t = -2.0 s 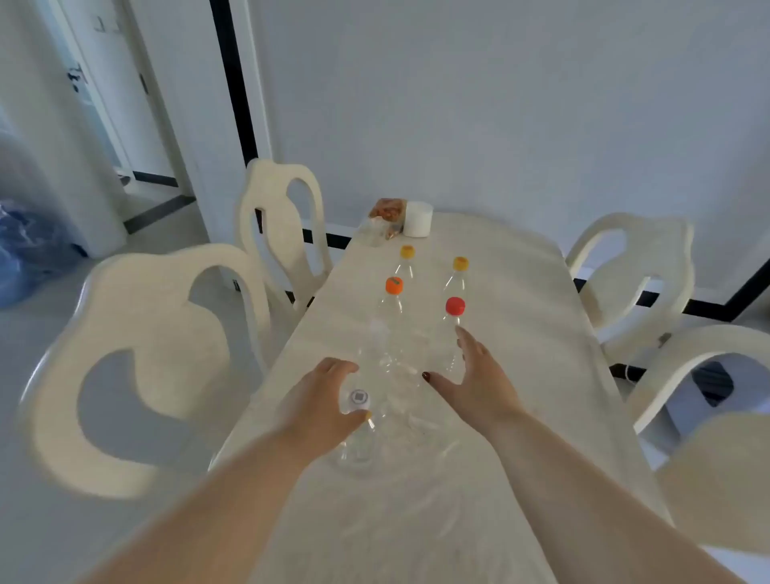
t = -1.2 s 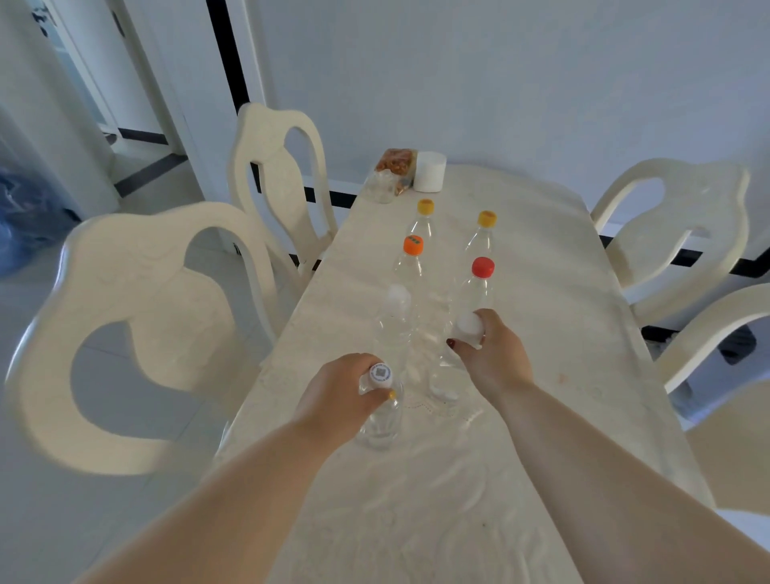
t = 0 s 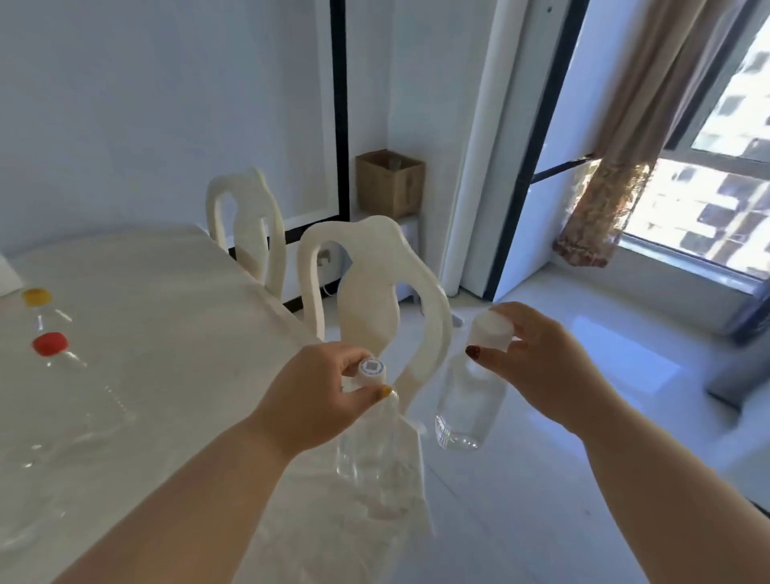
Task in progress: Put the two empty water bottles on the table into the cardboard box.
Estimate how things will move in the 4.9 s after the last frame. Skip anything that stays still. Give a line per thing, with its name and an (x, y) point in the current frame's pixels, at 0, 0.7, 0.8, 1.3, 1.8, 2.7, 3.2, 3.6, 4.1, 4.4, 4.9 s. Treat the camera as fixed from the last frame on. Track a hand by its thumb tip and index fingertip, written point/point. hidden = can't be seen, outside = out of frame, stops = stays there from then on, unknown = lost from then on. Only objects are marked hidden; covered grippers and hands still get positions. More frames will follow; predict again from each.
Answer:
clear bottle with small printed white cap: (367, 434) (582, 289) (577, 273) (525, 193) (481, 157) (405, 116) (387, 148) (380, 171) (378, 178) stops
clear bottle with wide white cap: (472, 388) (631, 268) (623, 253) (557, 181) (502, 142) (421, 111) (397, 146) (390, 168) stops
left hand: (390, 385)/(379, 378) (594, 255)/(579, 254) (589, 241)/(575, 240) (532, 170)/(520, 175) (484, 140)/(477, 142) (406, 107)/(404, 106) (387, 138)/(385, 138) (379, 161)/(378, 162) (371, 168)/(372, 168) (369, 170)/(371, 172) (373, 164)/(372, 163)
right hand: (469, 349)/(479, 325) (628, 236)/(632, 222) (621, 223)/(624, 210) (554, 161)/(556, 151) (497, 128)/(498, 121) (417, 104)/(418, 98) (394, 142)/(393, 136) (389, 162)/(388, 160) (387, 167)/(386, 166) (388, 168)/(385, 167) (387, 165)/(383, 160)

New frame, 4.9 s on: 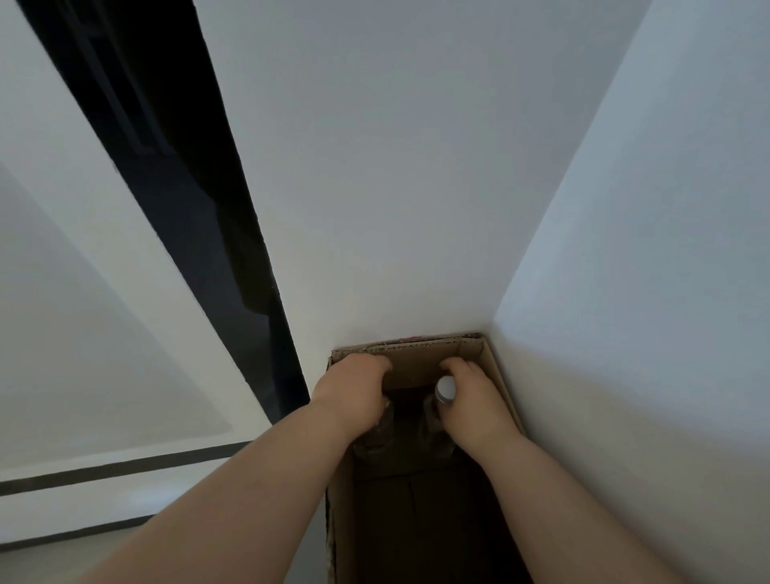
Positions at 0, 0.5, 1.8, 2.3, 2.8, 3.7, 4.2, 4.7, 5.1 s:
clear bottle with small printed white cap: (377, 431) (379, 477) stops
clear bottle with wide white cap: (438, 419) (449, 463) stops
left hand: (376, 391)/(389, 370) (368, 454)/(360, 368) unknown
right hand: (441, 399)/(442, 360) (439, 441)/(461, 365) unknown

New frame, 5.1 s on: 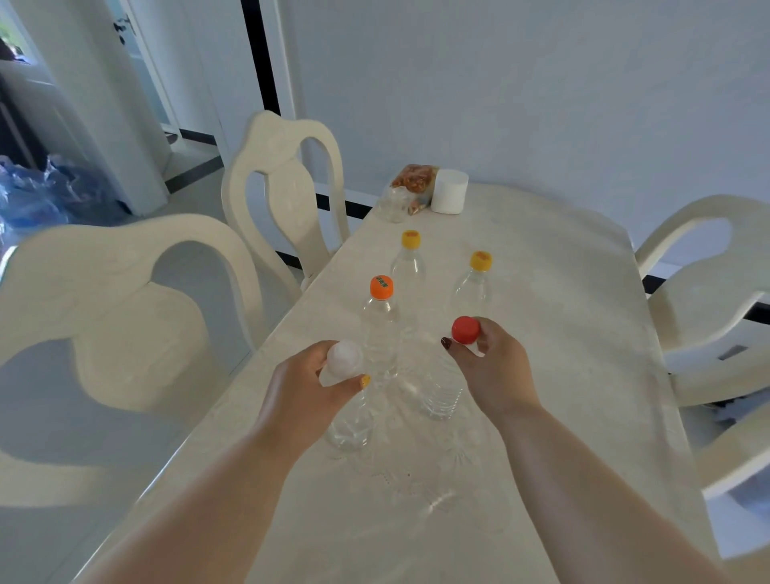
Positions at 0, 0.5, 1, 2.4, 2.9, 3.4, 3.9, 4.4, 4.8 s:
curvy clear bottle with frosted cap: (349, 405) (361, 436) outside hidden hidden outside outside outside outside
ribbed clear bottle with red cap: (446, 371) (485, 414) outside hidden hidden outside outside outside outside
left hand: (365, 380)/(354, 356) (384, 409)/(371, 370) unknown
right hand: (447, 339)/(456, 335) (486, 376)/(498, 375) unknown

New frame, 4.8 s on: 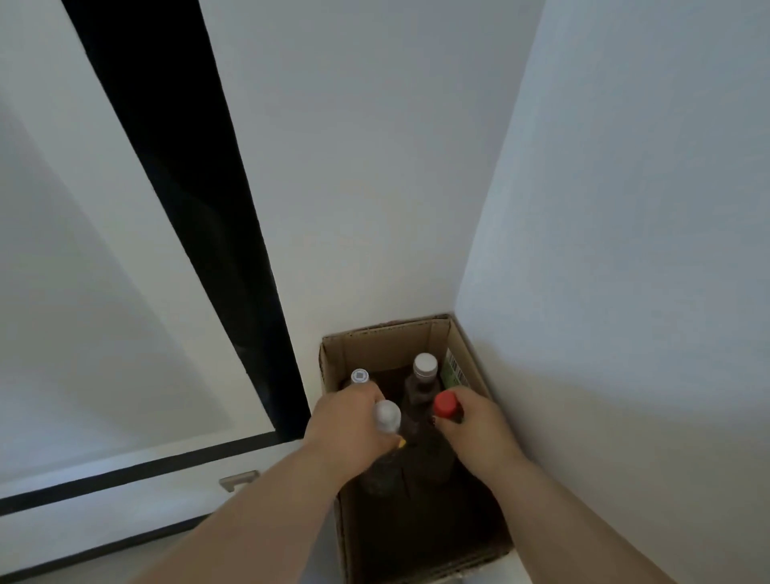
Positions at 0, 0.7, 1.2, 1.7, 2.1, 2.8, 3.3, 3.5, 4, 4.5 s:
curvy clear bottle with frosted cap: (384, 453) (385, 437) (386, 441) (379, 479) (379, 479) (379, 479) (379, 479) hidden hidden hidden
ribbed clear bottle with red cap: (438, 440) (436, 449) (435, 450) (449, 467) (449, 467) (449, 467) (449, 467) hidden hidden hidden
left hand: (402, 439)/(388, 413) (372, 435)/(371, 412) (374, 440)/(374, 419) (393, 431)/(381, 364) (361, 513)/(322, 367) unknown
right hand: (434, 417)/(431, 409) (439, 429)/(436, 423) (438, 433)/(432, 415) (435, 424)/(441, 374) (454, 504)/(489, 391) unknown

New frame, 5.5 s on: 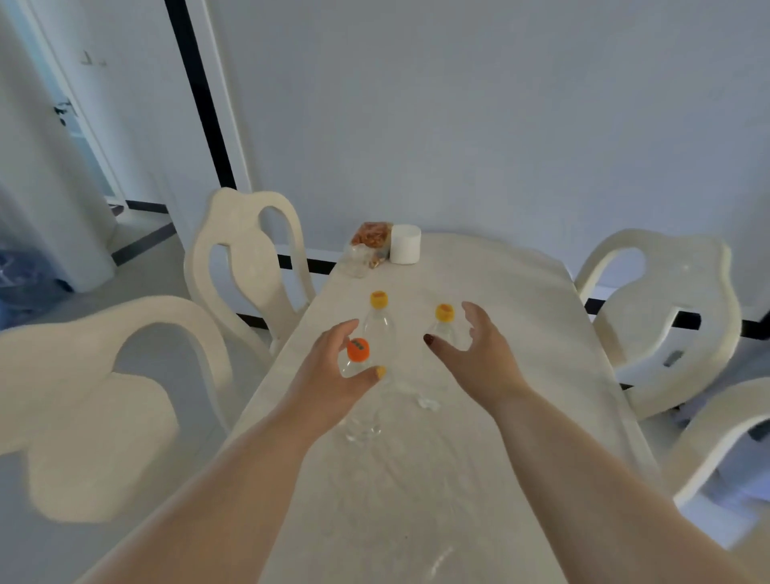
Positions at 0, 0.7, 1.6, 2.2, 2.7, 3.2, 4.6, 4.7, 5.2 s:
clear bottle with orange cap: (361, 395) (361, 395) (372, 566) hidden hidden hidden outside outside outside
clear bottle with yellow cap: (437, 355) (434, 365) outside hidden hidden hidden outside outside outside
left hand: (380, 371)/(357, 322) (373, 366)/(369, 352) (415, 541)/(414, 516) unknown
right hand: (427, 335)/(463, 301) (430, 331)/(439, 330) (633, 569)/(643, 561) unknown

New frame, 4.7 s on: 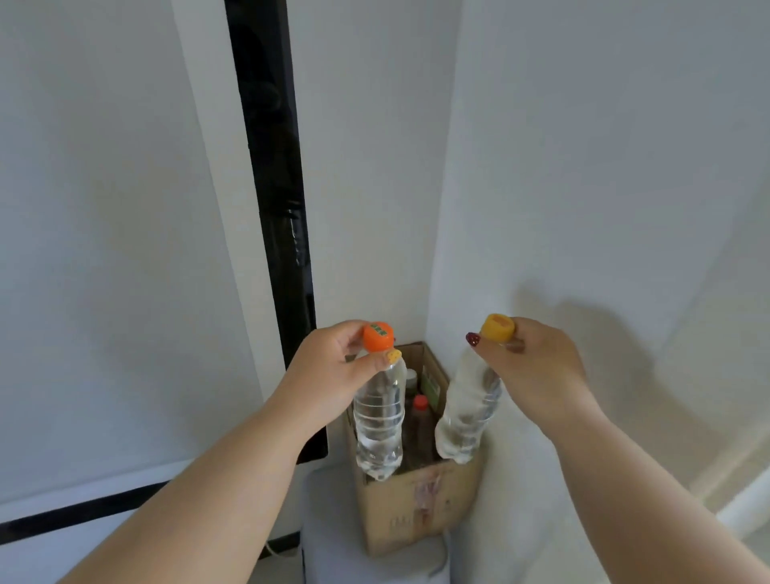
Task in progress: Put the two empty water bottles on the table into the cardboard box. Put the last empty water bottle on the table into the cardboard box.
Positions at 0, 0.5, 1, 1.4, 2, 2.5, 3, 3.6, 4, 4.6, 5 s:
clear bottle with orange cap: (379, 405) (384, 412) (385, 453) (384, 465) (388, 468) (388, 462) (387, 460) (388, 461) (388, 461) (388, 461) hidden
clear bottle with yellow cap: (472, 393) (428, 406) (435, 435) (435, 442) (432, 446) (431, 452) (432, 452) (429, 444) (429, 444) hidden hidden
left hand: (396, 354)/(396, 338) (399, 384)/(395, 378) (398, 441)/(388, 429) (384, 446)/(380, 441) (391, 450)/(393, 446) (396, 461)/(401, 428) (397, 457)/(403, 427) (380, 444)/(377, 405) (344, 437)/(339, 389) unknown
right hand: (475, 334)/(496, 359) (423, 384)/(429, 387) (426, 431)/(436, 427) (436, 437)/(438, 431) (430, 442)/(429, 436) (433, 452)/(426, 447) (436, 453)/(426, 446) (419, 436)/(416, 411) (392, 432)/(403, 381) unknown

